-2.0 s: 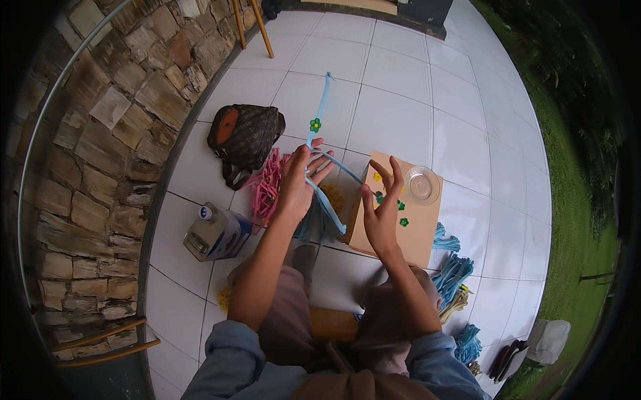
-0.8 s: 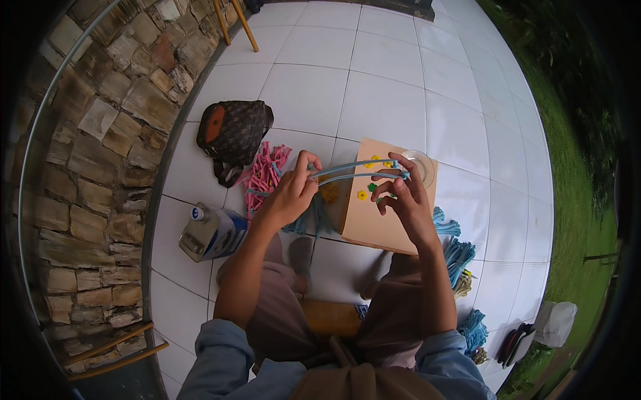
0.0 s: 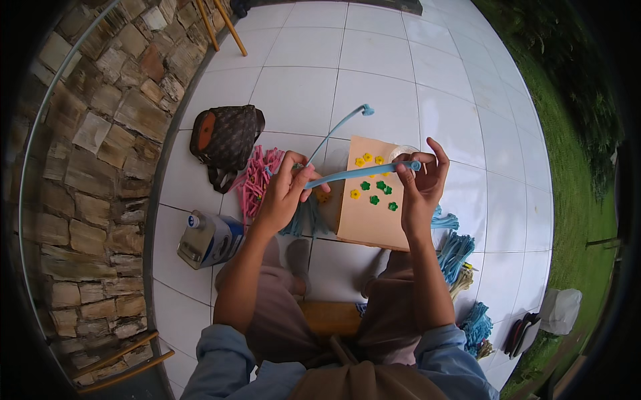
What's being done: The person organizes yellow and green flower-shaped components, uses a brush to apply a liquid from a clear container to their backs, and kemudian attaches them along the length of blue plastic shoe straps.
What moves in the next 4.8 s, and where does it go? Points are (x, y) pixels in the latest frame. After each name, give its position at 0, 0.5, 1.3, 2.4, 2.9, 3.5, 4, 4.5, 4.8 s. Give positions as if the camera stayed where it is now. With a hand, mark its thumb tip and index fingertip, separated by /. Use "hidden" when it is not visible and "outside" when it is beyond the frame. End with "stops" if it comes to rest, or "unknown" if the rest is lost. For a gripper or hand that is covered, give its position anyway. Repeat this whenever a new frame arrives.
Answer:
blue plastic shoe strap: (320, 180) (316, 185) (308, 169) (321, 168) (324, 161) (342, 170) (346, 169) (353, 175) (341, 161)
yellow plastic flower: (355, 194) (355, 194) (357, 195) (353, 186) (362, 177) (358, 171) (353, 176) (352, 167) (346, 167)
left hand: (311, 170)/(312, 169) (332, 184)/(313, 178) (313, 162)/(301, 172) (347, 180)/(320, 174) (337, 168)/(319, 173) (342, 183)/(330, 186) (345, 183)/(332, 186) (346, 186)/(334, 188) (342, 182)/(335, 170)
right hand: (397, 166)/(427, 140) (415, 165)/(448, 143) (363, 202)/(360, 178) (355, 194)/(366, 162) (367, 184)/(392, 163) (367, 173)/(392, 153) (359, 169)/(390, 161) (361, 169)/(392, 162) (360, 163)/(388, 154)

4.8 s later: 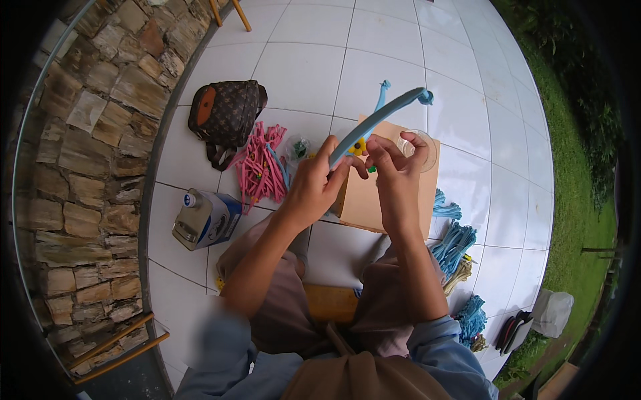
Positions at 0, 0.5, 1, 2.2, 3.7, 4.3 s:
blue plastic shoe strap: (351, 140) (349, 141) (361, 149) (260, 164) hidden hidden
left hand: (350, 162)/(343, 149) (353, 162)/(342, 154) (353, 167)/(344, 143) (249, 158)/(229, 149) (401, 181)/(403, 170) (389, 174)/(396, 162)
right hand: (372, 143)/(401, 136) (366, 142)/(397, 131) (375, 134)/(414, 115) (273, 178)/(281, 166) (440, 170)/(420, 131) (466, 171)/(455, 145)

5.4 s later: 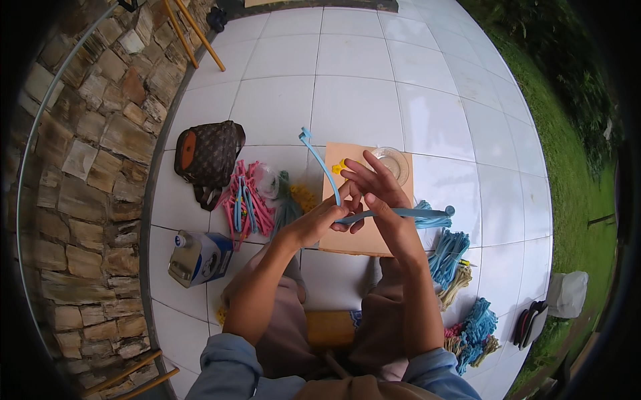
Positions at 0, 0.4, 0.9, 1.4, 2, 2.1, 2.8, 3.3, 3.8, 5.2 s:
blue plastic shoe strap: (346, 212) (349, 210) (312, 181) (323, 189) (284, 170) (270, 166) (291, 169) (316, 176) (321, 176) (312, 170)
left hand: (350, 210)/(358, 200) (361, 210)/(345, 208) (324, 179)/(304, 186) (331, 192)/(311, 196) (292, 174)/(279, 183) (284, 170)/(272, 179) (300, 166)/(286, 179) (336, 182)/(312, 186) (339, 178)/(317, 184) (326, 172)/(311, 184)
right hand: (376, 189)/(370, 154) (432, 175)/(398, 143) (418, 166)/(415, 148) (402, 175)/(433, 145) (373, 172)/(390, 145) (380, 166)/(397, 140) (351, 180)/(351, 153) (348, 194)/(355, 158) (357, 192)/(360, 170) (353, 182)/(382, 157)

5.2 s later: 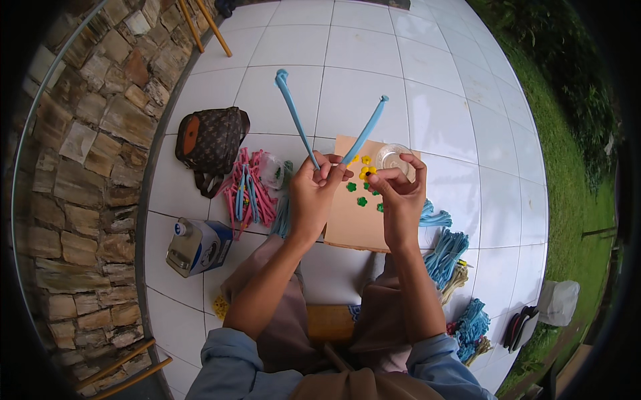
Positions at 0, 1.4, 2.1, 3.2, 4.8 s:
blue plastic shoe strap: (330, 163) (345, 172) (348, 176) (254, 183) hidden
left hand: (343, 166)/(327, 176) (357, 179)/(335, 188) (356, 182)/(338, 186) (248, 186)/(246, 179) (276, 188)/(272, 156)
right hand: (371, 178)/(399, 155) (373, 171)/(398, 163) (366, 169)/(406, 142) (253, 202)/(255, 199) (308, 194)/(299, 167)

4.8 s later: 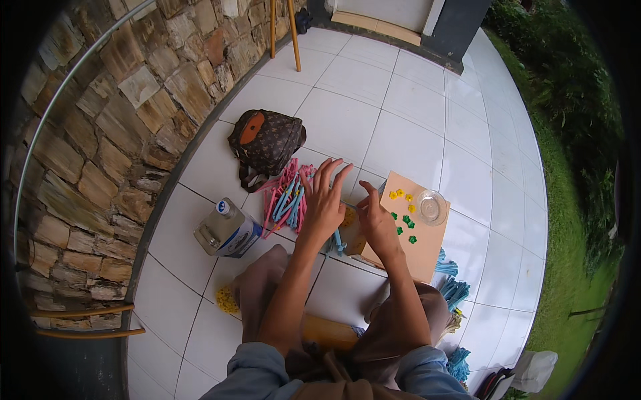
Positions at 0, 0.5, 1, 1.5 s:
blue plastic shoe strap: (339, 240) (387, 202) (441, 224) (452, 234)
left hand: (338, 197)/(348, 169) (387, 198)/(382, 208) (423, 229)/(421, 229) (436, 240)/(436, 251)
right hand: (362, 210)/(364, 185) (439, 205)/(444, 197) (473, 219)/(462, 202) (491, 223)/(481, 207)

